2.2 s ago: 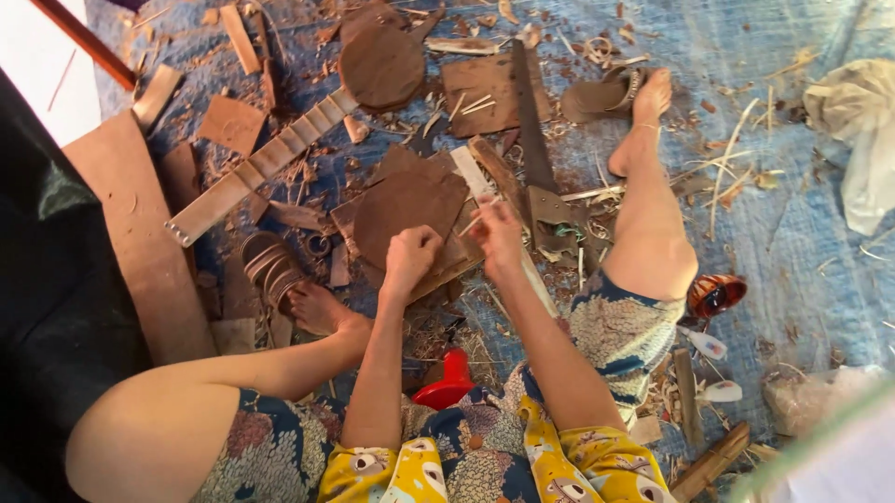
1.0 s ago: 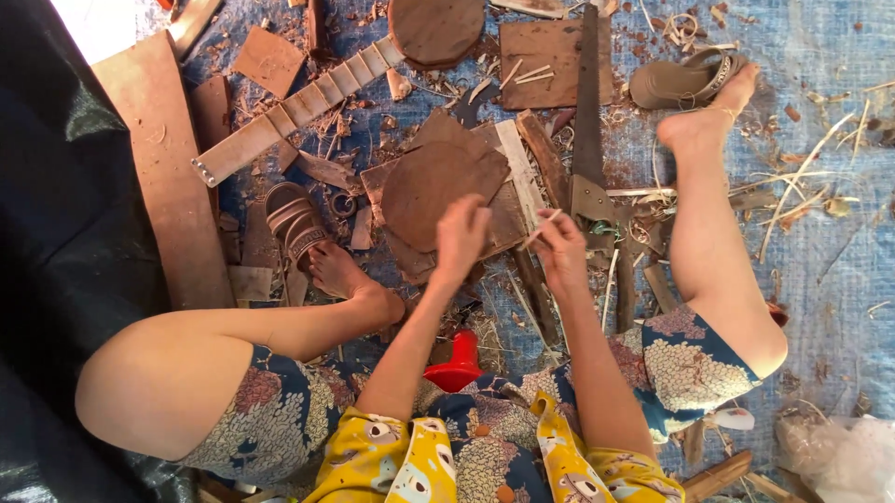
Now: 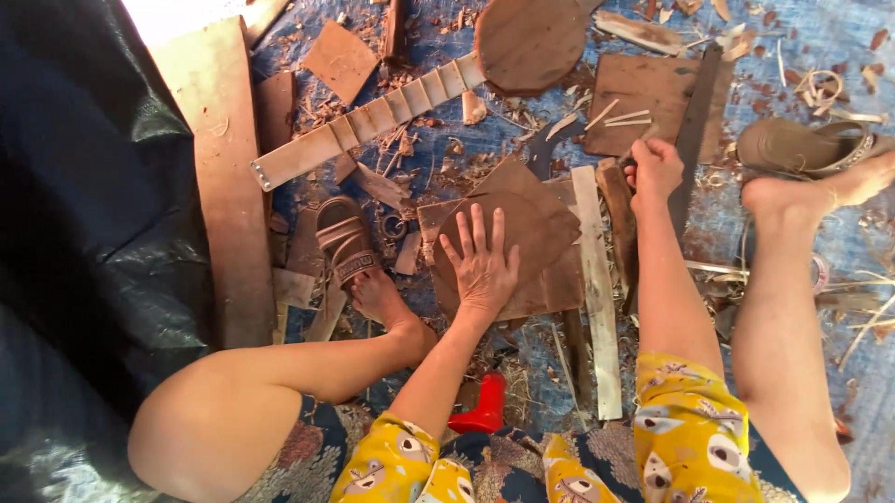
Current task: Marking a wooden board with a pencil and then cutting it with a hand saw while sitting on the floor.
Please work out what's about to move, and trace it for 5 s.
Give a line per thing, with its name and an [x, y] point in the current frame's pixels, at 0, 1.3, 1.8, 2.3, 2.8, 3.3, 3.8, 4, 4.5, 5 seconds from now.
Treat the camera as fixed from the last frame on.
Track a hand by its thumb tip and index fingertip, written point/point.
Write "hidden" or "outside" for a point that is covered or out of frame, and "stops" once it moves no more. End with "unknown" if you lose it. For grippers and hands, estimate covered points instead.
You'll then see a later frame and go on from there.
rounded brown wooden board: [506, 231] [502, 230] [518, 231] [575, 247] [590, 249] [552, 241] [525, 260] [517, 259] [543, 294] [591, 284]
hand saw with wooden handle: [684, 175] [669, 196] [671, 198] [684, 250] [684, 250] [669, 216] [671, 243] [663, 246] [714, 378] [714, 378]
thin pale pencil: [646, 137] [660, 293] stops
left hand: [513, 247]/[499, 210] [492, 264]/[436, 229] [486, 248]/[474, 234] [510, 268]/[510, 252] [529, 292]/[528, 268] [509, 281]/[500, 251] [483, 276]/[478, 250] [478, 275]/[474, 250] [507, 297]/[508, 243] [533, 304]/[534, 264]
right hand: [636, 147]/[646, 141] [616, 310]/[642, 296] [632, 288]/[653, 283] [623, 309]/[632, 273] [646, 299]/[644, 297] [619, 311]/[638, 292] [627, 293]/[643, 292] [621, 310]/[633, 295] [626, 335]/[632, 297] [531, 347]/[516, 329]

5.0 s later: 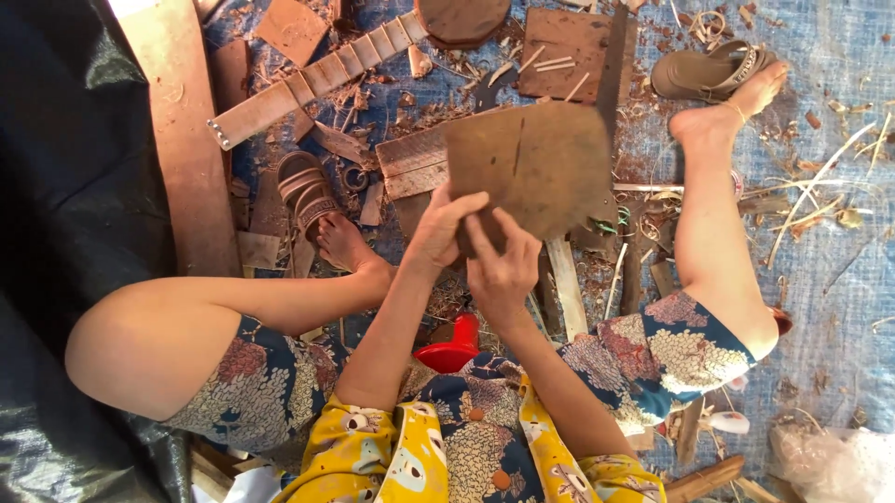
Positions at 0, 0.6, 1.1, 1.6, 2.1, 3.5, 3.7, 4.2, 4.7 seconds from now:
rounded brown wooden board: [529, 170] [527, 163] [530, 144] [501, 185] [458, 150] [494, 150] [484, 152] [457, 181] [450, 167]
hand saw with wooden handle: [608, 105] [608, 105] [608, 105] [608, 105] [593, 148] [489, 183] [495, 185] [508, 153] [471, 125]
left hand: [483, 203]/[479, 167] [481, 203]/[478, 181] [543, 246]/[536, 157] [491, 183]/[466, 177] [439, 165]/[427, 151] [465, 148]/[467, 154] [471, 145]/[469, 143] [447, 155]/[451, 126] [458, 102]/[452, 115]
right hand: [484, 237]/[467, 216] [474, 245]/[457, 221] [567, 213]/[594, 164] [557, 208]/[589, 156] [565, 235]/[581, 232] [551, 279]/[550, 286] [554, 293]/[557, 286] [567, 280]/[568, 278] [540, 260]/[544, 268]

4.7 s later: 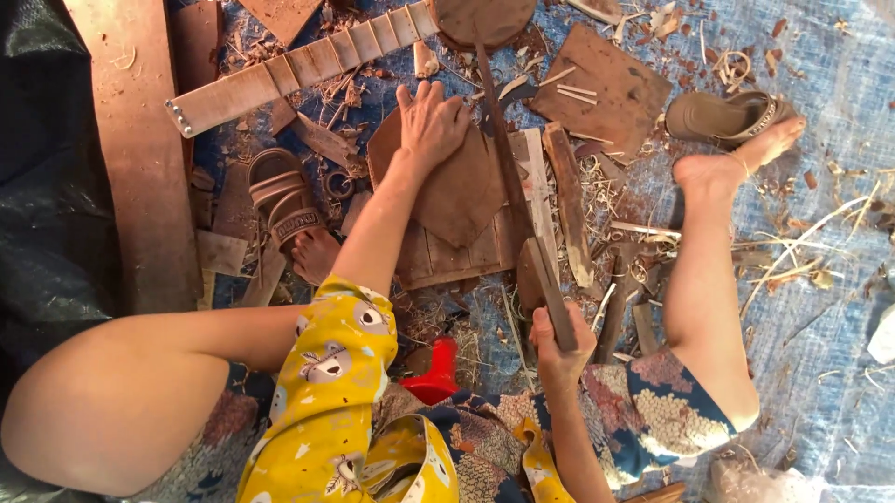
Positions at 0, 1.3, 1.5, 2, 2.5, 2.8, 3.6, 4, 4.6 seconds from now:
rounded brown wooden board: [445, 173] [434, 157] [438, 160] [438, 156] [429, 156] [432, 159] [437, 166] [437, 162] [415, 159]
hand saw with wooden handle: [517, 210] [501, 209] [503, 178] [495, 181] [500, 186] [507, 213] [503, 177] [496, 162] [474, 193]
left hand: [464, 104]/[454, 115] [460, 77]/[454, 83] [474, 76]/[474, 66] [464, 75]/[461, 82] [439, 70]/[442, 57] [463, 69]/[451, 78] [473, 80]/[466, 88] [475, 83]/[469, 93] [435, 75]/[432, 87]
right hand: [538, 312]/[540, 319] [521, 325]/[524, 333] [519, 275]/[524, 287] [502, 280]/[504, 282] [530, 296]/[534, 301] [526, 332]/[530, 339] [525, 283]/[532, 290] [506, 265]/[513, 277] [497, 305]/[499, 301]

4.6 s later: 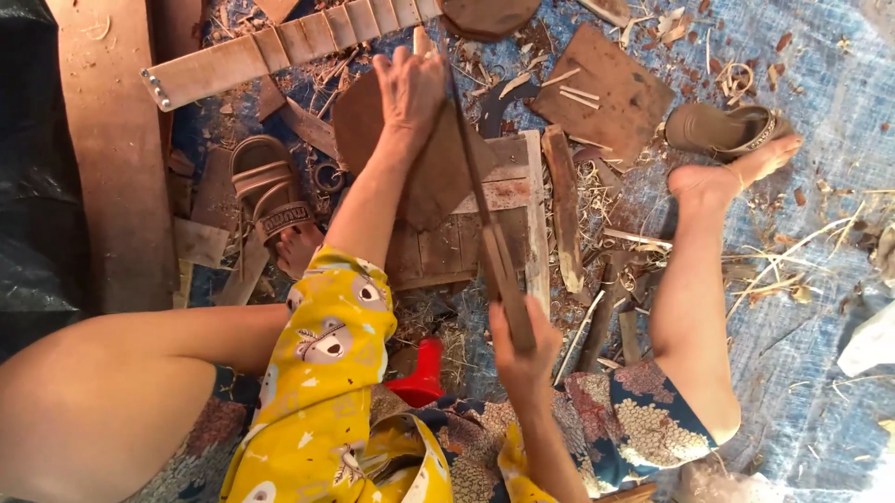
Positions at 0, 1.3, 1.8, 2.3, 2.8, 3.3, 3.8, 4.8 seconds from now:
rounded brown wooden board: [413, 147] [417, 147] [435, 170] [416, 156] [407, 149] [407, 141] [407, 139] [408, 131]
hand saw with wooden handle: [480, 196] [487, 209] [502, 188] [479, 168] [478, 179] [486, 212] [488, 218] [492, 221]
left hand: [440, 60]/[436, 72] [454, 58]/[449, 67] [490, 93]/[480, 109] [463, 81]/[455, 97] [439, 53]/[433, 78] [450, 48]/[435, 62] [446, 42]/[432, 63] [436, 31]/[431, 26]
right hand: [492, 310]/[494, 305] [493, 327]/[497, 330] [499, 287]/[504, 289] [477, 274]/[480, 281] [488, 300]/[491, 304] [497, 340]/[500, 343] [498, 348]/[502, 348] [508, 338]/[512, 340]

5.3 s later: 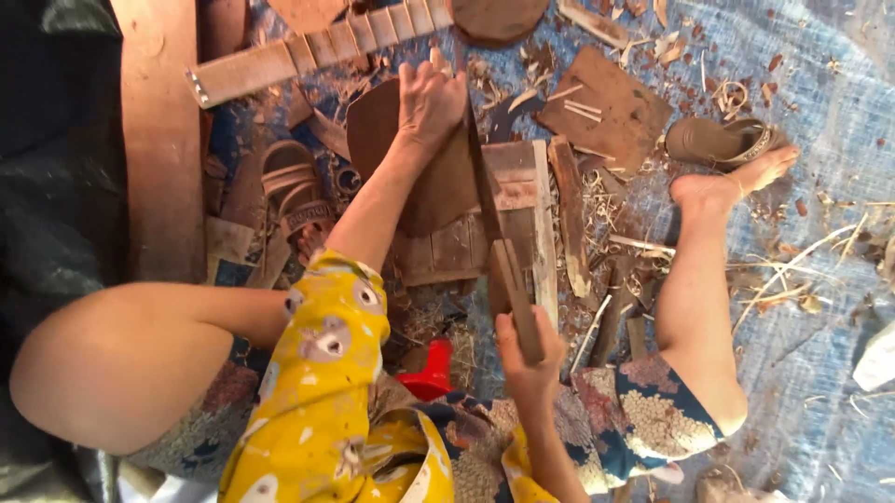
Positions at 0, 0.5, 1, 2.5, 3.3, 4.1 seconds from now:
rounded brown wooden board: [420, 154] [400, 142] [402, 149] [418, 157] [442, 156] [410, 161]
hand saw with wooden handle: [488, 210] [471, 208] [476, 217] [503, 258] [515, 269] [472, 259]
slatted wooden work block: [464, 214] [464, 214] [464, 214] [464, 214] [464, 214] [450, 229]
left hand: [456, 71]/[453, 84] [434, 56]/[428, 38] [439, 63]/[430, 68] [454, 138]/[436, 99] [372, 124]/[371, 126] [385, 133]/[357, 110]
right hand: [500, 320]/[502, 321] [484, 322]/[486, 323] [502, 328]/[506, 330] [516, 356]/[519, 356] [515, 346]/[512, 359] [470, 347]/[478, 344]

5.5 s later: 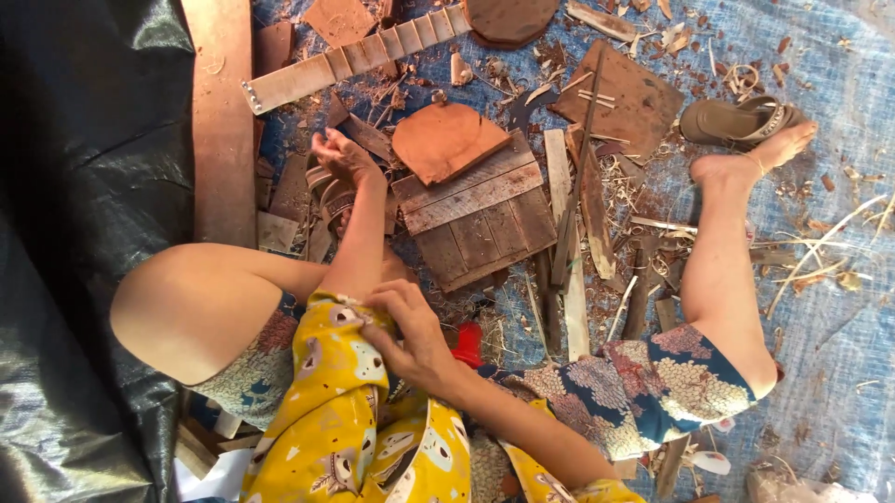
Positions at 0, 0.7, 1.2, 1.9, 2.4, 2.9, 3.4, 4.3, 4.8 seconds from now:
rounded brown wooden board: [447, 141] [447, 141] [447, 141] [444, 143] [444, 137] [444, 138] [463, 122] [494, 159] [504, 152]
hand saw with wooden handle: [575, 189] [575, 189] [575, 189] [575, 189] [575, 189] [580, 185] [574, 192] [605, 187] [596, 172]
left hand: [326, 129]/[316, 132] [330, 92]/[314, 77] [333, 85]/[351, 84] [400, 149]/[392, 146] [401, 146]/[389, 139] [400, 147]/[387, 139] [415, 146]/[390, 121] [485, 176]/[452, 148] [509, 164]/[501, 129]
right hand: [356, 338]/[355, 305] [363, 344]/[354, 314] [367, 379]/[349, 327] [553, 280]/[560, 263] [554, 282]/[559, 266] [554, 282]/[559, 267] [535, 283]/[562, 271] [585, 274]/[578, 287] [576, 295]/[563, 312]

